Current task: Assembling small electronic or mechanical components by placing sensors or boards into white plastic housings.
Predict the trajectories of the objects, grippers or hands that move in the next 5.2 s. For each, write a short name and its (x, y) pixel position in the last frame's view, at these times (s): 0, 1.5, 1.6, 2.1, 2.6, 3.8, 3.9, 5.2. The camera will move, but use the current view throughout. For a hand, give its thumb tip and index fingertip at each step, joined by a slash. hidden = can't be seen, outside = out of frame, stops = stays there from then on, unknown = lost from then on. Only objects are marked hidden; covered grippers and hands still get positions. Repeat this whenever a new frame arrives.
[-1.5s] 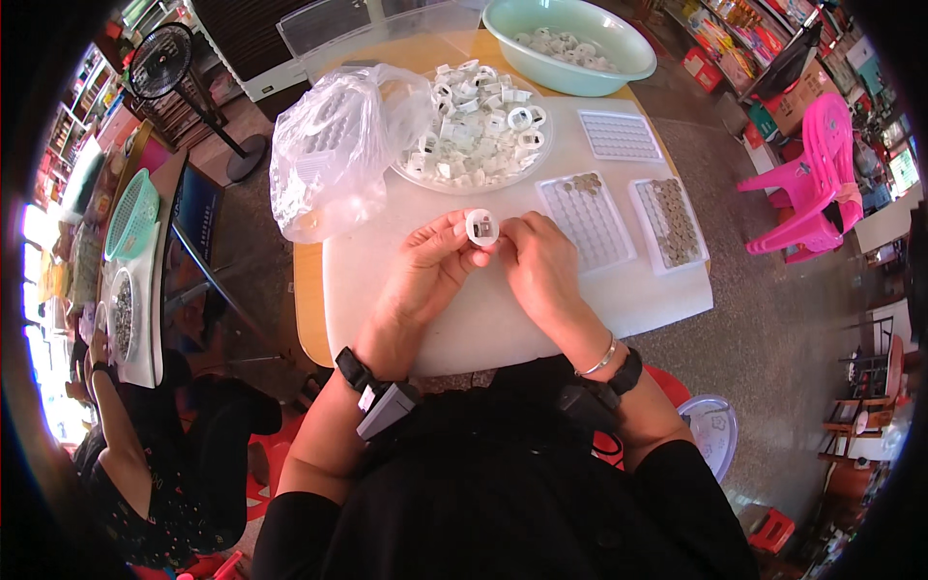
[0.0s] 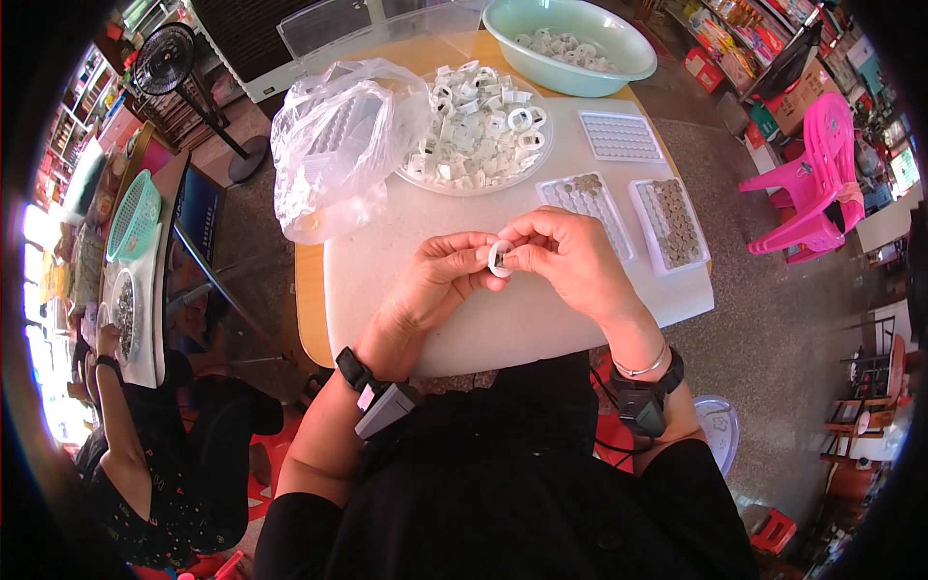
round white plastic housing: (499, 260) (507, 269) (507, 265) (503, 263) (506, 260) (509, 255) (510, 255) (511, 244)
right hand: (512, 256)/(509, 243) (516, 267)/(517, 262) (517, 262)/(515, 255) (516, 262)/(514, 252) (514, 257)/(514, 248) (520, 273)/(522, 240) (521, 273)/(525, 239) (526, 236)/(521, 232)

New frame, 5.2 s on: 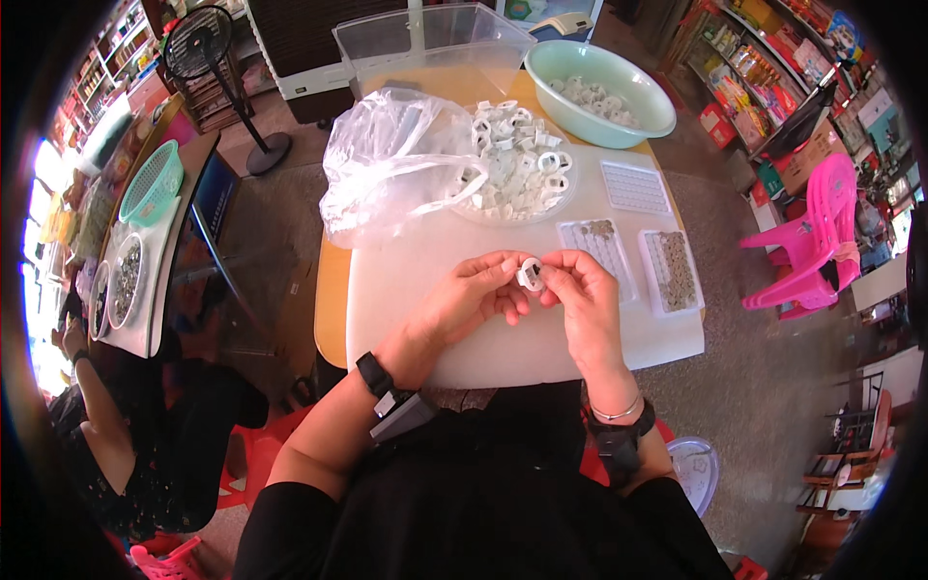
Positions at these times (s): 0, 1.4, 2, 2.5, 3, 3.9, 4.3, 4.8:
round white plastic housing: (531, 274) (502, 249) (503, 250) hidden hidden (523, 282) (526, 287) (528, 287)
small white plastic cover: hidden (533, 262) (531, 296) (538, 296) (534, 312) (529, 285) stops
left hand: (515, 265)/(536, 272) (483, 246)/(504, 247) (482, 247)/(505, 247) unknown
right hand: (545, 269)/(541, 264) (543, 279)/(544, 274) (538, 303)/(535, 292) (552, 289)/(546, 284) (547, 310)/(545, 302) (542, 291)/(537, 282) (547, 294)/(542, 286) (542, 290)/(547, 279)

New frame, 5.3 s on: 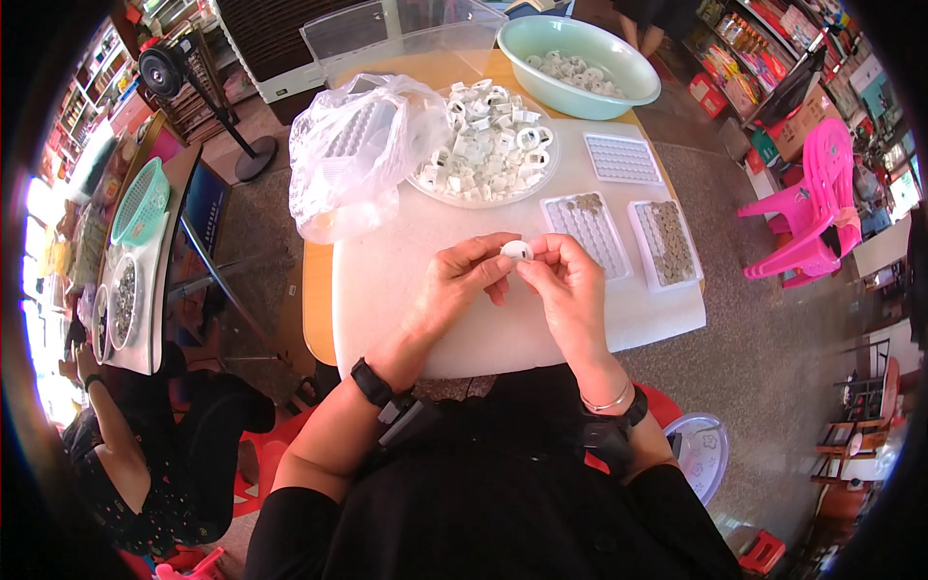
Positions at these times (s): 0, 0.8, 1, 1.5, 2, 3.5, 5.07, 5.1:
round white plastic housing: (516, 252) (512, 259) (540, 223) hidden hidden hidden hidden hidden
round white plastic housing: hidden hidden hidden hidden (485, 180) (503, 276) stops
left hand: (508, 260)/(518, 245) (506, 263)/(513, 251) (500, 259)/(506, 241) (508, 262)/(516, 248) (481, 240)/(497, 232) (488, 263)/(512, 265) stops
right hand: (524, 262)/(528, 252) (526, 263)/(527, 258) (553, 222)/(555, 218) (553, 98)/(549, 87) (499, 188)/(491, 165) (567, 230)/(564, 225) (526, 287)/(530, 280) (527, 286)/(531, 279)

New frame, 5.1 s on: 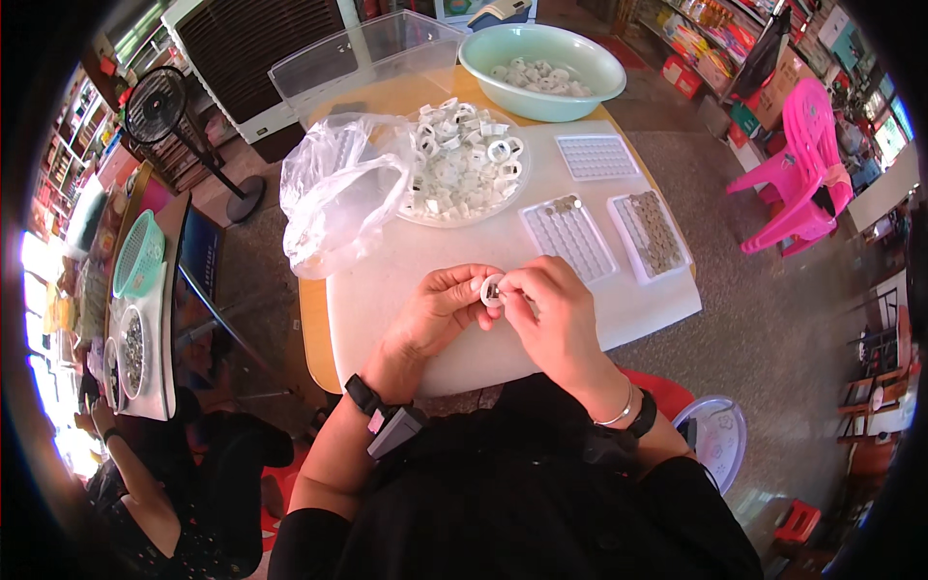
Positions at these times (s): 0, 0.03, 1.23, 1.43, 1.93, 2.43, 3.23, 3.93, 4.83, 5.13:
right hand: (511, 297)/(513, 291) (512, 296)/(513, 290) (514, 273)/(511, 264) (545, 240)/(545, 235) (554, 205)/(553, 203) (556, 206)/(556, 208) (513, 282)/(511, 274) (513, 282)/(507, 276) stops

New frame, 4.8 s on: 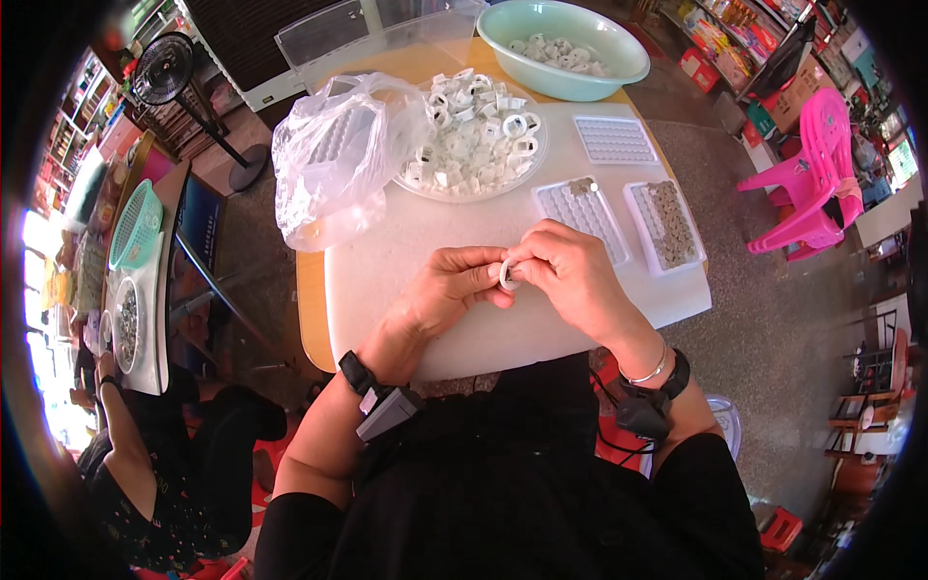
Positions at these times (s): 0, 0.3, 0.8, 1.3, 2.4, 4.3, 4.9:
round white plastic housing: (509, 274) (509, 270) (505, 266) (507, 272) (510, 265) (487, 235) (491, 238)
left hand: (498, 266)/(517, 259) (491, 260)/(514, 259) (488, 256)/(511, 257) (493, 259)/(514, 263) (497, 258)/(512, 260) (468, 233)/(494, 227) (473, 235)/(496, 231)
right hand: (523, 265)/(516, 261) (520, 264)/(514, 254) (514, 265)/(512, 257) (517, 270)/(512, 261) (520, 266)/(518, 250) (522, 198)/(523, 198) (518, 171)/(519, 172)

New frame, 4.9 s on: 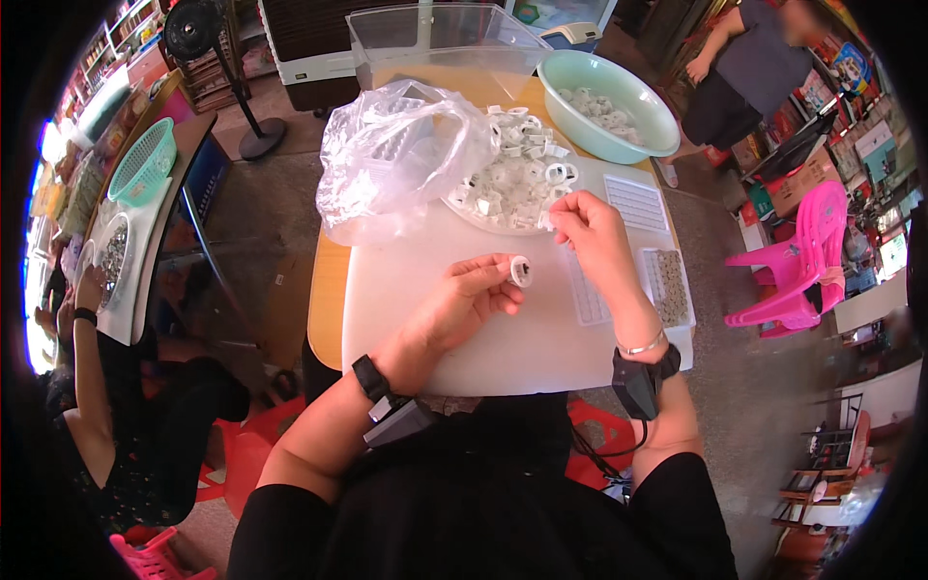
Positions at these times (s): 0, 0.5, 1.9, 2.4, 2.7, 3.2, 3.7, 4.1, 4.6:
round white plastic housing: (519, 271) hidden (521, 276) (508, 256) (507, 256) (509, 260) (523, 283) (526, 287) (527, 290)
small white plastic cover: (545, 219) (538, 288) (543, 292) (534, 299) (536, 296) (547, 296) (533, 288) stops
right hand: (555, 215)/(554, 216) (548, 289)/(541, 280) (560, 305)/(558, 296) (547, 305)/(542, 296) (553, 300)/(553, 297) (552, 301)/(556, 301) (547, 296)/(545, 286) (551, 301)/(543, 291) (544, 298)/(549, 286)

